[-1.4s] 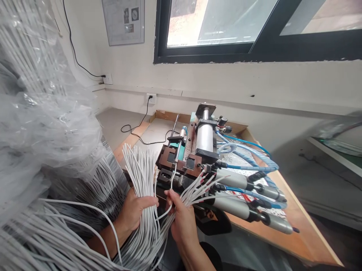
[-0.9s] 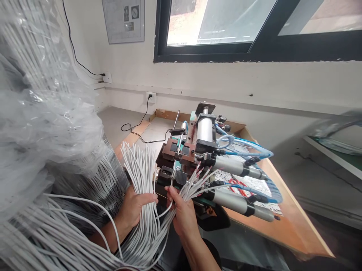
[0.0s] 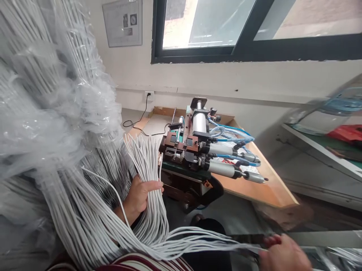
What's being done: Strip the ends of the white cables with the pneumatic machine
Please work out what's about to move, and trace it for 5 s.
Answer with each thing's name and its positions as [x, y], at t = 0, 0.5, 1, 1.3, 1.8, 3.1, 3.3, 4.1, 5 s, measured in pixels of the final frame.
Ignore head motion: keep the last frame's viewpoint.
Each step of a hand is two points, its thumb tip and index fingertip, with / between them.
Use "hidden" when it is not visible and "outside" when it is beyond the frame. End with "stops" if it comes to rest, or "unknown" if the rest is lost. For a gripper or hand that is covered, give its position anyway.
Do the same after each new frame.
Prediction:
large bundle of white cables: [150, 179] [155, 174] [156, 172] [154, 163] [155, 160] [155, 162] [156, 163] [156, 164] [155, 158]
small bunch of stripped white cables: [186, 186] [182, 202] hidden hidden hidden hidden hidden hidden hidden
small bunch of stripped white cables: hidden hidden [174, 166] [177, 158] [177, 155] [191, 165] [187, 162] [190, 165] [192, 162]
left hand: [163, 184]/[160, 181] [164, 179]/[164, 178] [168, 179]/[166, 175] [165, 169]/[162, 167] [166, 167]/[163, 164] [166, 169]/[163, 167] [168, 171]/[167, 167] [167, 171]/[164, 170] [166, 164]/[164, 160]

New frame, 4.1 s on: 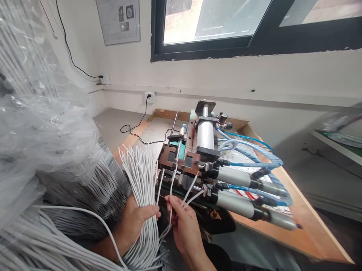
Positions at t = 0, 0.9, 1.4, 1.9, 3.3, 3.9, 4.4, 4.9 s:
small bunch of stripped white cables: [189, 197] [192, 194] [183, 185] [187, 202] [191, 199] [187, 192] [194, 194] [188, 200]
left hand: [158, 206]/[156, 203] [157, 197]/[155, 189] [162, 209]/[163, 197] [164, 216]/[162, 207] [159, 205]/[158, 201] [162, 208]/[164, 203] [160, 204]/[157, 199] [159, 207]/[156, 204]
right hand: [171, 194]/[165, 197] [172, 188]/[171, 188] [166, 189]/[163, 191] [168, 204]/[166, 203] [171, 195]/[169, 197] [164, 192]/[161, 196] [173, 187]/[170, 191] [169, 194]/[166, 197]

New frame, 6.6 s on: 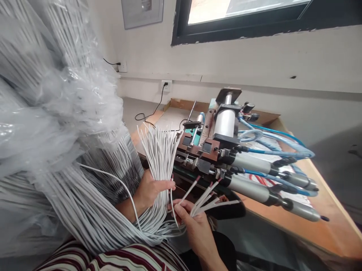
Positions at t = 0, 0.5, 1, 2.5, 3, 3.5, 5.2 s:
large bundle of white cables: [161, 170] [165, 173] [164, 174] [162, 165] [155, 161] [161, 166] [157, 170]
left hand: [176, 184]/[172, 178] [180, 190]/[177, 182] [180, 190]/[176, 183] [172, 182]/[172, 176] [163, 178]/[162, 172] [169, 187]/[171, 179] [170, 185]/[169, 177]
right hand: [175, 205]/[171, 205] [176, 213]/[169, 222] [177, 216]/[171, 228] unknown

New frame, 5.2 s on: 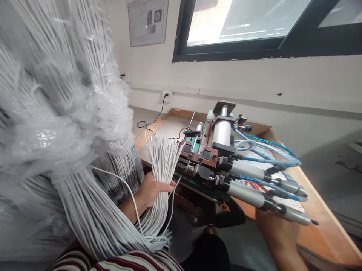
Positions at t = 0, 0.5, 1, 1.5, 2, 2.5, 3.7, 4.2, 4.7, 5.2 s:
large bundle of white cables: [162, 175] [166, 178] [162, 171] [163, 171] [166, 171] [166, 168] hidden [166, 168] stops
small bunch of stripped white cables: hidden hidden [190, 173] [187, 172] [198, 177] [201, 175] [201, 178] [207, 177] [207, 179] [204, 175]
left hand: [175, 190]/[173, 182] [177, 193]/[178, 185] [173, 183]/[171, 177] [174, 183]/[172, 178] [178, 184]/[176, 176] [177, 178]/[175, 170] unknown
right hand: [255, 200]/[250, 203] [179, 180]/[174, 183] [187, 178]/[182, 181] [185, 179]/[183, 185] [186, 175]/[182, 178] [188, 171]/[185, 175] [183, 172]/[181, 176] [188, 168]/[185, 172] [188, 173]/[185, 175] [188, 169]/[184, 172]

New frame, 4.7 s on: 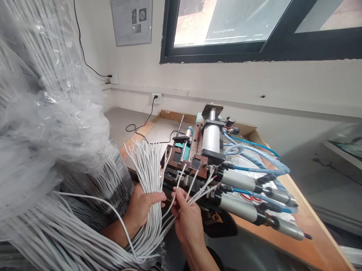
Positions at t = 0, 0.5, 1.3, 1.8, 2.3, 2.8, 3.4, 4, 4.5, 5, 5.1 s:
large bundle of white cables: [152, 183] [153, 183] [149, 183] [150, 181] [152, 188] [149, 187] [150, 192] [148, 190] [150, 193] [148, 190] [149, 189]
small bunch of stripped white cables: [196, 195] [194, 190] [195, 197] [200, 194] [193, 194] [196, 193] [193, 200] [199, 205] [189, 198] [197, 204] [196, 201]
left hand: [165, 195]/[163, 189] [166, 195]/[166, 189] [162, 192]/[159, 186] [163, 190]/[159, 184] [166, 200]/[165, 191] [163, 196]/[159, 190] [164, 206]/[163, 201] [161, 201]/[158, 198] [165, 207]/[165, 200] [160, 199]/[158, 194] [161, 199]/[158, 192]
right hand: [176, 188]/[173, 189] [176, 184]/[173, 186] [172, 194]/[169, 193] [179, 186]/[177, 187] [173, 190]/[170, 193] [176, 188]/[172, 192] [172, 195]/[169, 200] [178, 198]/[176, 209] [169, 193]/[166, 194] [176, 196]/[174, 199] [177, 194]/[174, 198]

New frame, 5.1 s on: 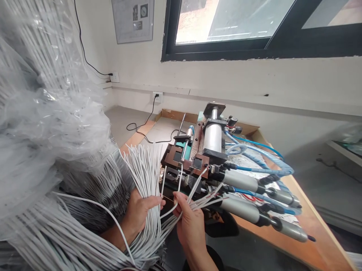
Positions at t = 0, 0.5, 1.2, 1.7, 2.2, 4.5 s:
large bundle of white cables: [149, 188] [150, 187] [151, 185] [151, 179] [155, 183] [155, 188]
small bunch of stripped white cables: [197, 201] [198, 195] [195, 198] [199, 193] [193, 190] [195, 198]
left hand: [162, 198]/[159, 191] [163, 197]/[159, 190] [164, 195]/[161, 188] [165, 187]/[164, 181] [169, 192]/[166, 185] [168, 206]/[167, 194]
right hand: [178, 193]/[175, 197] [176, 189]/[176, 193] [173, 193]/[171, 192] [177, 181]/[177, 186] [171, 188]/[169, 188] [175, 191]/[172, 192]

